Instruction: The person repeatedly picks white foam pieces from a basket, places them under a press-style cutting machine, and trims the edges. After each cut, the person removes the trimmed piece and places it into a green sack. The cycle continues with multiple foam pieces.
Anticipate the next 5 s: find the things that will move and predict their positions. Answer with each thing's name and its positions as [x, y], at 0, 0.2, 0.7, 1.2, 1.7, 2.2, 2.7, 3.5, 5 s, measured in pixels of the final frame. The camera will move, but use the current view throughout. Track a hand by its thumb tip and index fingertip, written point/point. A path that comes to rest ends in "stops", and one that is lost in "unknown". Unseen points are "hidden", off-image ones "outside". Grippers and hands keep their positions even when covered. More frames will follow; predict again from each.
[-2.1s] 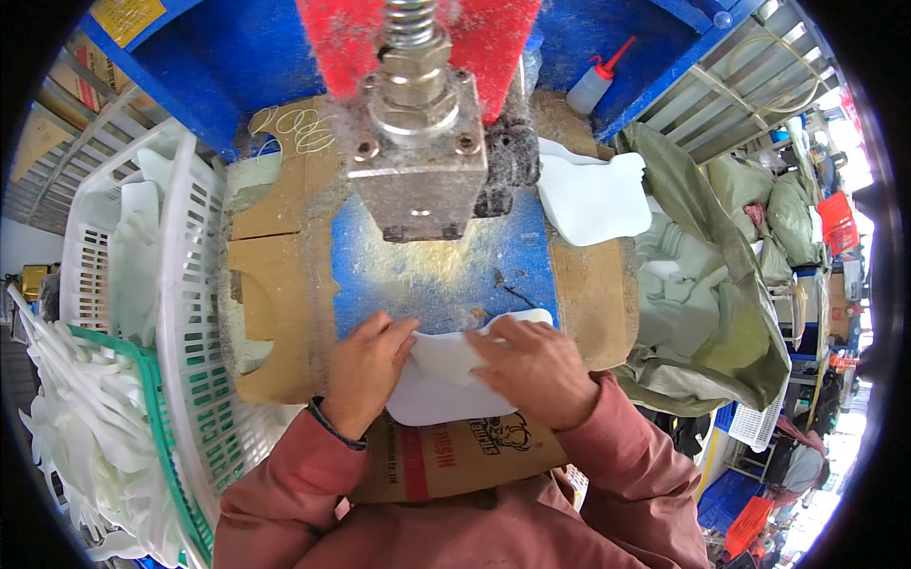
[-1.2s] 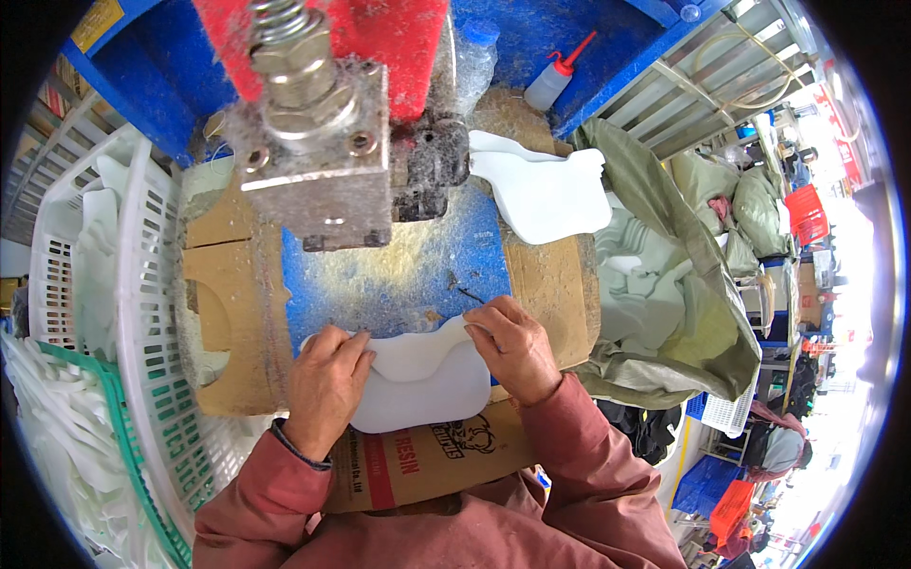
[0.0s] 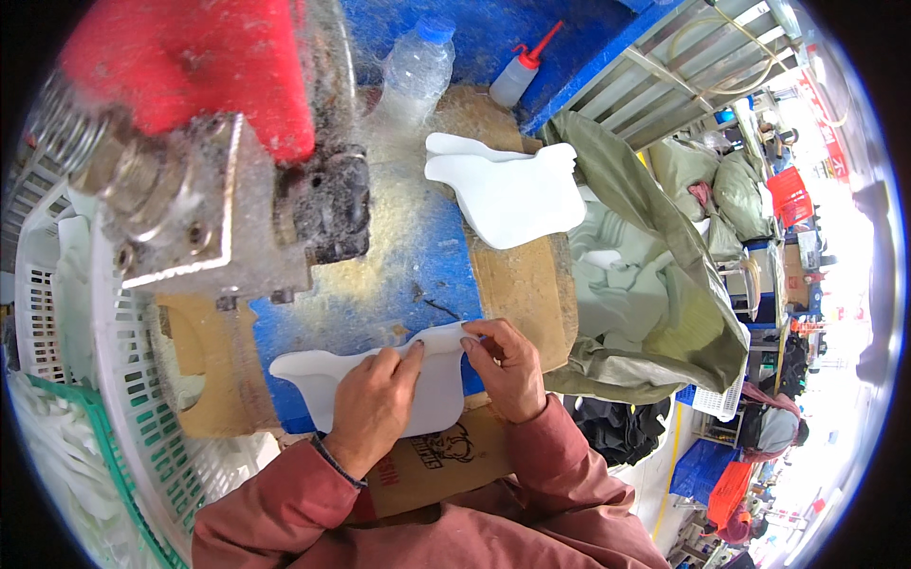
white foam piece with padded edge strip: [399, 387] [401, 387] [402, 386] [413, 378] [406, 371] [389, 366] [376, 365] [351, 415] [431, 440]
left hand: [413, 376]/[417, 350] [413, 376]/[418, 348] [413, 376]/[419, 347] [406, 372]/[414, 343] [391, 360]/[399, 328] [375, 347]/[379, 312] [367, 343]/[372, 302] [343, 397]/[351, 348] [261, 471]/[232, 446]
right hand: [465, 346]/[468, 331] [466, 344]/[470, 331] [472, 330]/[473, 327] [465, 324]/[470, 319] [445, 309]/[458, 302] [406, 305]/[422, 309] [400, 310]/[401, 306] [390, 405]/[391, 395] [514, 458]/[533, 454]

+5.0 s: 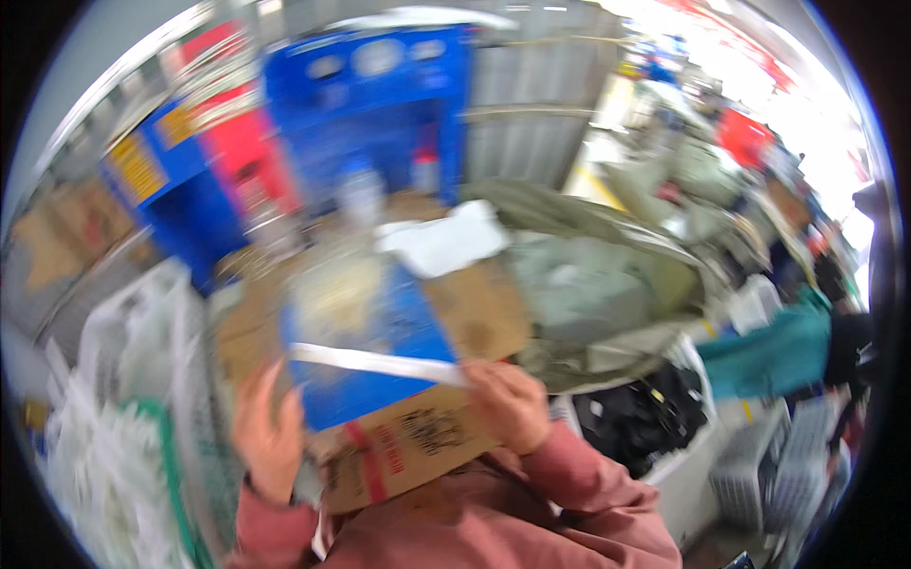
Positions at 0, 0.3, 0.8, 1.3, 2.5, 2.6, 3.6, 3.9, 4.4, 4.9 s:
white foam piece with padded edge strip: [391, 366] [414, 382] [414, 382] [430, 386] [420, 388] [421, 387] [416, 419] [414, 424] [418, 415] [417, 411]
left hand: [286, 399]/[270, 370] [360, 398]/[370, 379] [380, 396]/[396, 371] [427, 413]/[427, 380] [408, 394]/[407, 372] [409, 392]/[408, 371] [406, 433]/[411, 414] [416, 428]/[405, 422] [408, 416]/[403, 407] [414, 413]/[415, 407]
right hand: [468, 389]/[467, 367] [451, 425]/[455, 397] [433, 468]/[440, 444] [444, 420]/[450, 404] [415, 430]/[431, 405] [416, 429]/[433, 404] [425, 430]/[427, 420] [420, 434]/[423, 424] [423, 427]/[427, 415] [422, 420]/[427, 412]

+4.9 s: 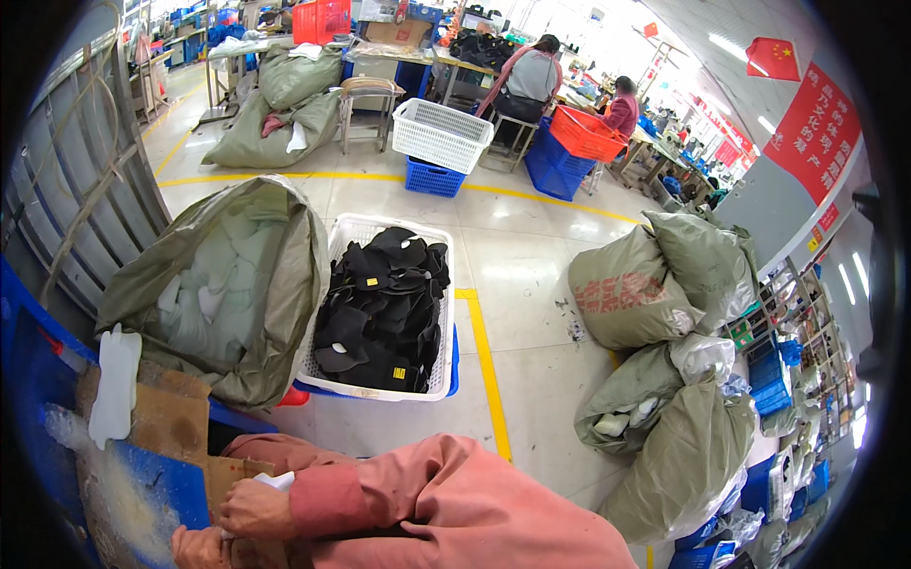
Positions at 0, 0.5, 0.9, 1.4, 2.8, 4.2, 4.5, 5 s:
white foam piece with padded edge strip: [229, 531] [225, 534] [232, 532] [232, 537] [223, 528] [200, 551] [201, 553] [190, 530]
left hand: [224, 538]/[222, 533] [227, 543]/[216, 528] [228, 536]/[222, 530] [224, 540]/[224, 545] [193, 554]/[189, 540] outside/[178, 551] outside/[193, 549] [198, 556]/[173, 534]
right hand: [244, 528]/[239, 519] [245, 527]/[244, 519] [246, 528]/[242, 519] [250, 527]/[246, 521] [253, 526]/[245, 512] [231, 536]/[225, 527] [224, 539]/[220, 529] [218, 522]/[210, 507]

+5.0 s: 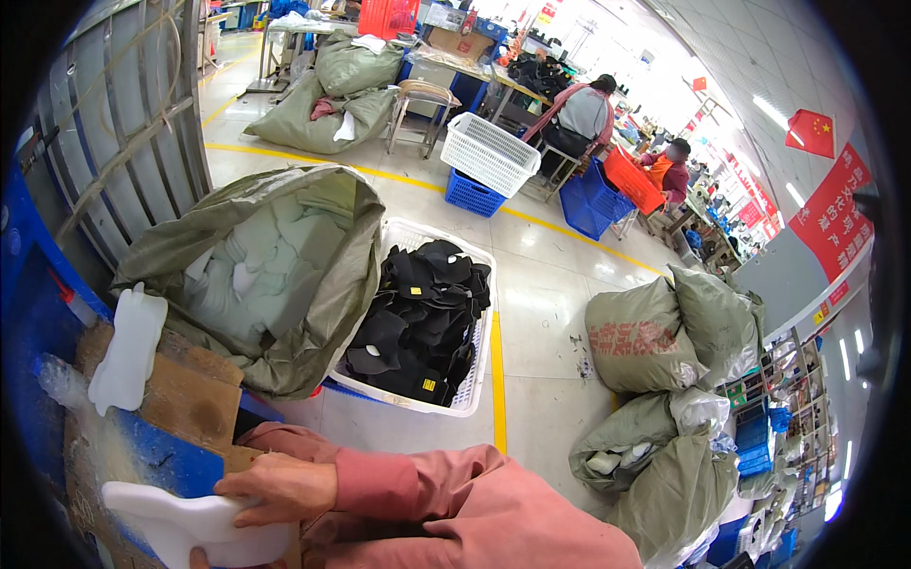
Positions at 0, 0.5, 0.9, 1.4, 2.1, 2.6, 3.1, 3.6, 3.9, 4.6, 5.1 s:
white foam piece with padded edge strip: [204, 523] [208, 526] [204, 515] [208, 512] [201, 519] [205, 516] [204, 522] [203, 525] [208, 530] [176, 564] hidden
left hand: [203, 547]/[175, 520] [213, 548]/[187, 523] [217, 545]/[195, 523] [224, 546]/[213, 529] [217, 546]/[202, 528] [216, 543]/[199, 523] [206, 546]/[188, 524] [197, 548]/[184, 527] [211, 550]/[198, 533] outside unknown
right hand: [248, 524]/[238, 506] [258, 518]/[248, 503] [259, 516]/[250, 500] [262, 512]/[255, 498] [266, 512]/[246, 492] [272, 510]/[254, 491] [270, 515]/[256, 497] [267, 512]/[251, 497] [271, 512]/[259, 498] [209, 503]/[191, 498] [199, 514]/[181, 506]

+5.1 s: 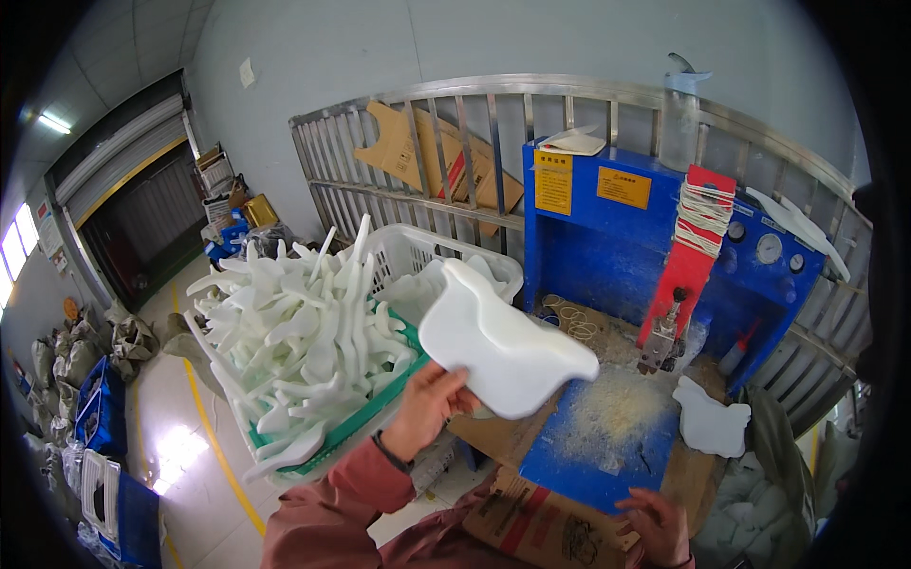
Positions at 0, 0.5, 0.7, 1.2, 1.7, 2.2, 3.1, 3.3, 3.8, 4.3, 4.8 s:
white foam piece with padded edge strip: [498, 346] [425, 262] [402, 268] hidden hidden hidden hidden hidden hidden hidden hidden
left hand: [459, 369]/[468, 365] [395, 269]/[399, 266] [373, 263]/[375, 259] [490, 361]/[500, 357] [493, 534]/[521, 522] [506, 539]/[535, 531] [508, 530]/[533, 526] [515, 531]/[536, 528] [508, 520]/[534, 519] [521, 528]/[545, 524] [533, 544]/[556, 537]
right hand: [628, 514]/[628, 492] [633, 498]/[631, 485] [638, 495]/[637, 480] [647, 498]/[653, 492] [615, 549]/[619, 542] [646, 550]/[633, 542] [630, 564]/[627, 547] [632, 562]/[635, 543] [635, 559]/[627, 550] stops

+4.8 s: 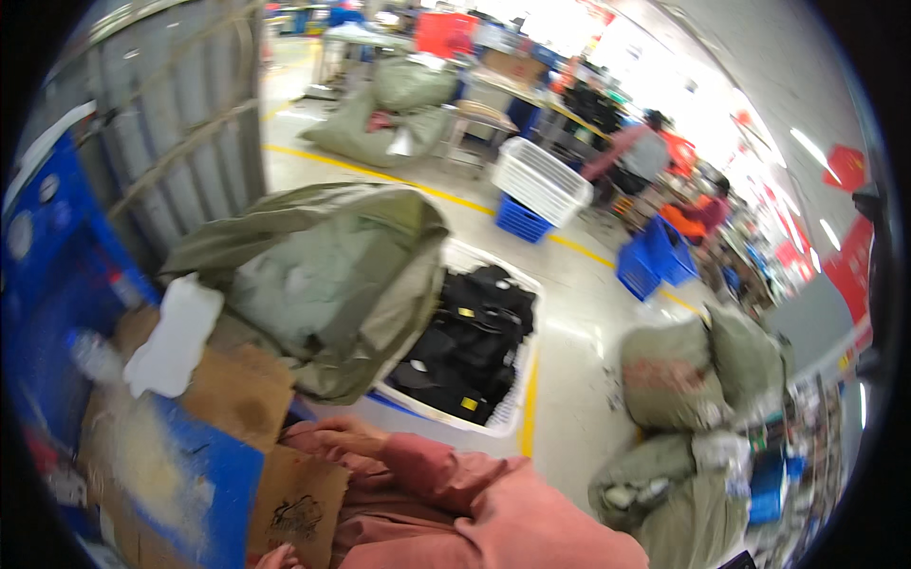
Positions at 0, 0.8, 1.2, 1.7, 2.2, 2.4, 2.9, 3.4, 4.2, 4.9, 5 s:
flat white foam piece: [175, 339] [179, 341] [150, 338] [174, 506] [180, 534] [163, 557] outside [148, 552] [140, 506] stops
left hand: [301, 567]/[288, 542] [274, 566]/[261, 542] [196, 539]/[187, 513] [179, 546]/[177, 530] outside/[165, 555] outside unknown
right hand: [316, 438]/[305, 437] [200, 380]/[196, 373] [172, 383]/[161, 371] [212, 495]/[190, 464] [186, 473]/[179, 467] [159, 496]/[152, 487] [147, 512]/[142, 508] [145, 488]/[138, 483] [141, 438]/[135, 430] stops

